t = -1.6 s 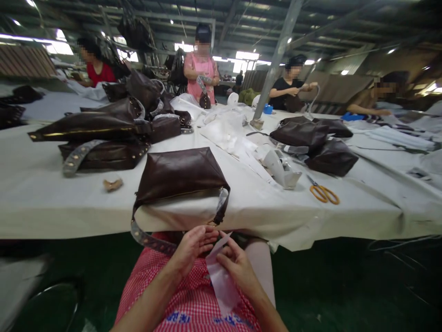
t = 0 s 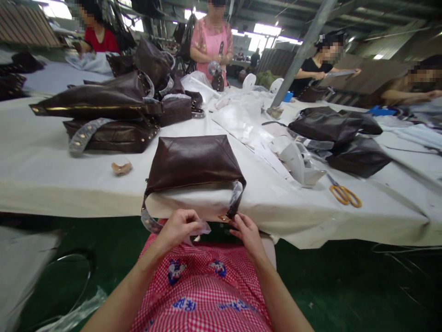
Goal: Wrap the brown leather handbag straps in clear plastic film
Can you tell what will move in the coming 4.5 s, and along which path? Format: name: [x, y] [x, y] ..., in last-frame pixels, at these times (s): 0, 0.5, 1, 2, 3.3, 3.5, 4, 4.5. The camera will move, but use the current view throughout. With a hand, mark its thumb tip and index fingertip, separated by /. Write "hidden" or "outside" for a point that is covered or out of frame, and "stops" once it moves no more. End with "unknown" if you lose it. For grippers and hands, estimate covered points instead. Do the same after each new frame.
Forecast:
brown leather handbag with studded strap: [195, 164] [197, 164] [203, 163] stops
clear plastic film strip: [198, 231] [206, 248] [213, 247] [221, 249] [223, 240] [221, 234] [226, 233] [227, 236]
left hand: [204, 227]/[203, 230] [211, 239]/[208, 241] [217, 235]/[215, 237] [228, 234]/[228, 236] [228, 224]/[220, 211] [220, 240]/[219, 227] [231, 226]/[232, 225] [233, 225]/[233, 227]
right hand: [234, 216]/[232, 215] [231, 216]/[229, 216] [234, 225]/[231, 221] [229, 227]/[227, 223] [236, 216]/[229, 217] [237, 214]/[230, 215] [239, 211]/[239, 219] [243, 202]/[234, 208]

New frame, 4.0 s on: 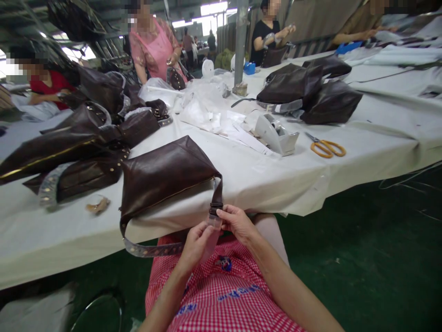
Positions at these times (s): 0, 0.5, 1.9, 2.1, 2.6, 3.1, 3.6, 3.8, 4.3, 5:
clear plastic film strip: [211, 236] [214, 239] [214, 245] [215, 247] [216, 248] [212, 245] [212, 245] [212, 240] [211, 239] [214, 243]
left hand: [214, 228]/[218, 225] [216, 226]/[220, 227] [215, 229]/[220, 227] [217, 228]/[220, 224] [218, 225]/[224, 228] [216, 221]/[216, 220] [216, 219]/[213, 229] [215, 220]/[214, 228] [214, 223]/[216, 227] [214, 218]/[213, 223]
right hand: [216, 211]/[222, 217] [220, 199]/[217, 206] [219, 213]/[220, 222] [220, 212]/[219, 221] [218, 215]/[225, 222] [217, 217]/[223, 224] [219, 221]/[222, 227] [219, 218]/[223, 226] [218, 219]/[221, 226] [224, 221]/[221, 222]

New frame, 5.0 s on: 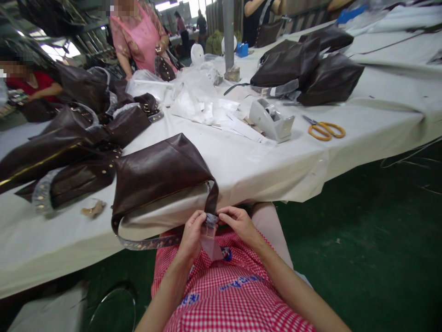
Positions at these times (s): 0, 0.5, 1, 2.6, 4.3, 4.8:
brown leather handbag with studded strap: [161, 172] [161, 172] [160, 172] [157, 176] [141, 183] [144, 184]
clear plastic film strip: [209, 238] [211, 238] [212, 235] [214, 227] [210, 221] [207, 249]
left hand: [208, 214]/[208, 218] [210, 215]/[209, 213] [211, 213]/[214, 215] [209, 204]/[216, 209] unknown
right hand: [218, 215]/[216, 216] [220, 219]/[217, 224] [221, 211]/[220, 213] [223, 203]/[220, 206] [217, 220]/[220, 220] [216, 216]/[216, 218]

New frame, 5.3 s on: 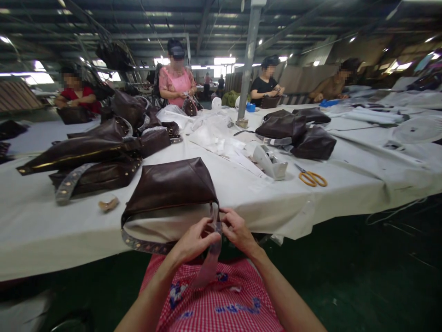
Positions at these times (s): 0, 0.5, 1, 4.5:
brown leather handbag with studded strap: [172, 185] [170, 186] [165, 188] [153, 188]
clear plastic film strip: [213, 253] [212, 229] [200, 237] hidden
yellow-handled scissors: [309, 177] [309, 177] [309, 177] [251, 211]
left hand: [218, 235]/[218, 228] [213, 232]/[216, 237] [200, 238]/[202, 248] [158, 252]/[163, 249]
right hand: [224, 224]/[222, 227] [218, 223]/[219, 226] [206, 208]/[207, 203] [238, 232]/[228, 220]

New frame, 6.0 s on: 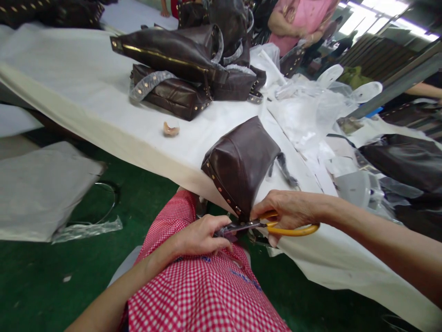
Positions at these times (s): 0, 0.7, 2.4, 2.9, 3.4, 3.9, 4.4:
yellow-handled scissors: [275, 225] [272, 229] hidden [388, 255] stops
left hand: [232, 246]/[233, 241] [231, 247]/[234, 241] [240, 237]/[234, 232] [247, 233]/[244, 222] [214, 218]/[212, 206] [216, 197]/[220, 202] [233, 207]/[229, 203]

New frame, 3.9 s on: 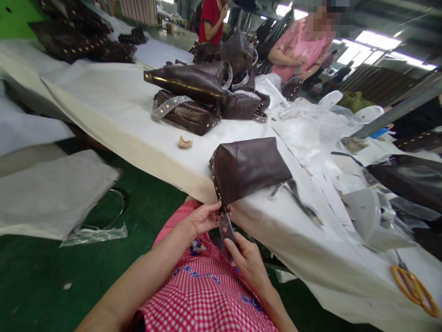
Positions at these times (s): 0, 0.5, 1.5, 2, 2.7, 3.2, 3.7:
left hand: [225, 203]/[229, 209] [241, 214]/[238, 211] [242, 218]/[237, 214] [241, 217]/[238, 213] [239, 208]/[235, 206] [237, 213]/[238, 214] [238, 208]/[238, 211]
right hand: [226, 238]/[226, 249] [239, 235]/[237, 252] [241, 226]/[244, 234] [243, 217]/[244, 225] [240, 215]/[240, 221] [240, 209]/[241, 215] [240, 228]/[236, 220]

